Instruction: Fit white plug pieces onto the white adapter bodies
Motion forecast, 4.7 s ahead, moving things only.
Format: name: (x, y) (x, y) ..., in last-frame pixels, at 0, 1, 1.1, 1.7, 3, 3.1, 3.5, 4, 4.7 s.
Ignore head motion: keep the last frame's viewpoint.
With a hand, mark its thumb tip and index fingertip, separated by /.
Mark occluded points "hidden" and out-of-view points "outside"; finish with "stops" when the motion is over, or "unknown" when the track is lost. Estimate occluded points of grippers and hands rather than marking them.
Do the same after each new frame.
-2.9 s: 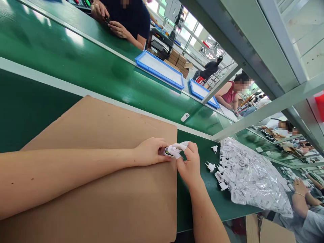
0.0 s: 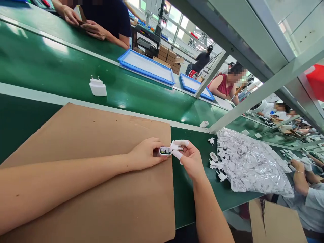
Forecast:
white adapter body: (165, 151) (158, 154) (160, 155) (155, 110) (125, 99) stops
white two-pin plug piece: (175, 146) (161, 153) (163, 152) (157, 106) (124, 93) stops
white adapter body: (204, 124) (204, 124) (204, 124) (204, 124) (171, 156) (169, 155) (167, 153) stops
left hand: (168, 157)/(166, 154) (168, 158)/(163, 158) (168, 158)/(163, 157) (156, 114)/(152, 109) (171, 160)/(168, 153) (171, 158)/(165, 155) stops
right hand: (173, 151)/(173, 143) (174, 154)/(171, 155) (173, 154)/(170, 154) (202, 141)/(208, 140) (179, 153)/(173, 145) (178, 156)/(169, 148) (177, 155)/(168, 150) (178, 153)/(170, 149) (179, 156)/(174, 155)

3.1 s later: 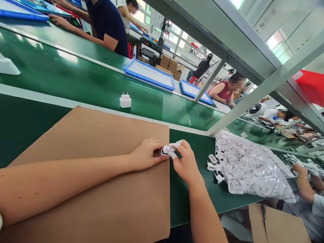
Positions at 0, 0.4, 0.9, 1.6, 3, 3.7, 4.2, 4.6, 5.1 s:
white adapter body: (165, 152) (163, 150) (162, 151) (162, 152) (142, 102) hidden hidden hidden (51, 62)
white two-pin plug piece: (169, 148) (163, 146) (161, 146) (164, 149) (141, 97) hidden hidden hidden hidden
left hand: (169, 158)/(163, 155) (169, 157)/(165, 155) (169, 157)/(164, 157) (169, 158)/(165, 155) (139, 102)/(125, 88) unknown
right hand: (175, 155)/(167, 147) (175, 155)/(166, 149) (175, 153)/(168, 148) (176, 156)/(171, 154) (177, 148)/(180, 142) unknown

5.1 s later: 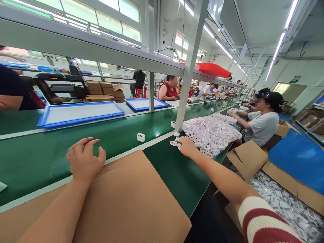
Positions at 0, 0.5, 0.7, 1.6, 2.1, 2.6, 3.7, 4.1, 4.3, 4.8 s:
white adapter body: (141, 137) (141, 137) (141, 137) (142, 160) (134, 179) (124, 186) (92, 163) (85, 157) stops
white two-pin plug piece: (174, 143) (158, 149) (156, 157) (158, 158) (147, 170) (141, 175) (98, 159) (80, 152) stops
white adapter body: (173, 124) (173, 124) (173, 124) (173, 124) (173, 124) (173, 124) (173, 124) (135, 143) (143, 158) (140, 175)
white two-pin plug piece: hidden hidden hidden hidden hidden hidden (169, 144) (162, 148) (161, 149) (148, 168)
left hand: (103, 147)/(99, 141) (113, 150)/(115, 145) (116, 153)/(118, 147) (142, 163)/(137, 161) (150, 180)/(147, 179) (149, 180)/(144, 185) (121, 141)/(102, 133) (135, 142)/(135, 141) (147, 160)/(148, 155) (153, 173)/(148, 176)
right hand: (182, 146)/(177, 144) (157, 155)/(155, 149) (153, 165)/(153, 154) (155, 157)/(154, 156) (149, 170)/(146, 168) (153, 172)/(148, 178) (166, 147)/(167, 140) (161, 150)/(158, 146) (159, 152)/(157, 147) (156, 168)/(147, 170)

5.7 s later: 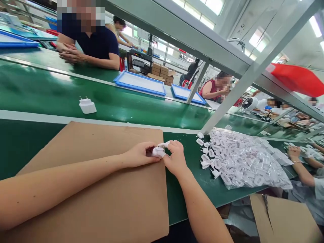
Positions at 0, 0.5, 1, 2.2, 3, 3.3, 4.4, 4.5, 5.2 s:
white adapter body: (156, 153) (151, 153) (144, 147) (144, 156) (139, 165) (139, 168) (139, 112) (138, 113) (120, 114)
white two-pin plug piece: (160, 150) (160, 151) (159, 142) (161, 147) (156, 164) (156, 166) (140, 109) (138, 109) (120, 109)
white two-pin plug piece: hidden hidden hidden hidden hidden hidden (193, 141) (192, 139) (179, 145)
left hand: (160, 160)/(161, 153) (159, 159)/(157, 159) (156, 149)/(156, 148) (150, 169)/(153, 139) (138, 164)/(154, 159) (137, 155)/(153, 159) (144, 115)/(140, 109) (142, 117)/(138, 109) (178, 119)/(180, 116)
right hand: (164, 154)/(158, 149) (166, 155)/(159, 153) (159, 154)/(165, 137) (161, 162)/(161, 154) (152, 166)/(148, 174) (151, 168)/(147, 177) (194, 145)/(192, 140) (192, 142)/(191, 138) (182, 148)/(179, 143)

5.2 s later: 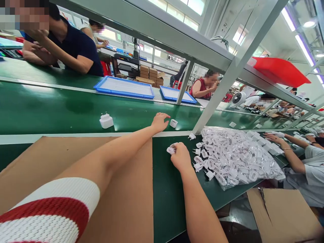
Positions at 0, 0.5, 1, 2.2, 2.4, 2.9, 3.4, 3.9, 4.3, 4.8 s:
white adapter body: (174, 124) (171, 129) (140, 167) (137, 167) (140, 167) (138, 164) (141, 166) (138, 169) (139, 175) (135, 171)
white two-pin plug piece: (171, 150) (174, 149) (158, 150) (142, 162) (145, 162) (138, 153) (143, 152) (140, 153) (140, 157) (138, 154)
left hand: (168, 122)/(170, 118) (168, 132)/(167, 128) (143, 177)/(144, 164) (143, 173)/(141, 172) (144, 173)/(144, 168) (143, 166)/(146, 161) (136, 178)/(137, 146) (131, 190)/(134, 159) (130, 197)/(132, 163) (132, 184)/(134, 158)
right hand: (174, 152)/(170, 148) (176, 150)/(171, 146) (156, 150)/(157, 147) (152, 168)/(145, 169) (149, 168)/(142, 163) (143, 172)/(149, 144) (147, 171)/(142, 154) (142, 178)/(150, 154) (143, 186)/(153, 159) (140, 179)/(145, 157)

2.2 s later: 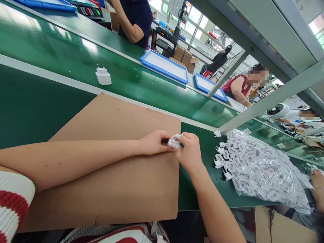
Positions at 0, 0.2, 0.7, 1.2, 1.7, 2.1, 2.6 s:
white adapter body: (171, 143) (174, 145) (177, 142) (183, 144) (182, 146) (182, 151) (186, 146)
white two-pin plug piece: (175, 141) (177, 142) (176, 132) (185, 133) (186, 132) (186, 136) (186, 133)
left hand: (176, 150)/(172, 148) (177, 150)/(175, 146) (180, 144)/(179, 141) (178, 152)/(182, 126) (179, 161)/(184, 136) (179, 166)/(185, 139) (178, 156)/(185, 135)
right hand: (182, 149)/(177, 147) (179, 148)/(175, 141) (176, 149)/(187, 127) (181, 150)/(185, 134) (180, 154)/(189, 137) (179, 161)/(190, 142) (181, 154)/(189, 138)

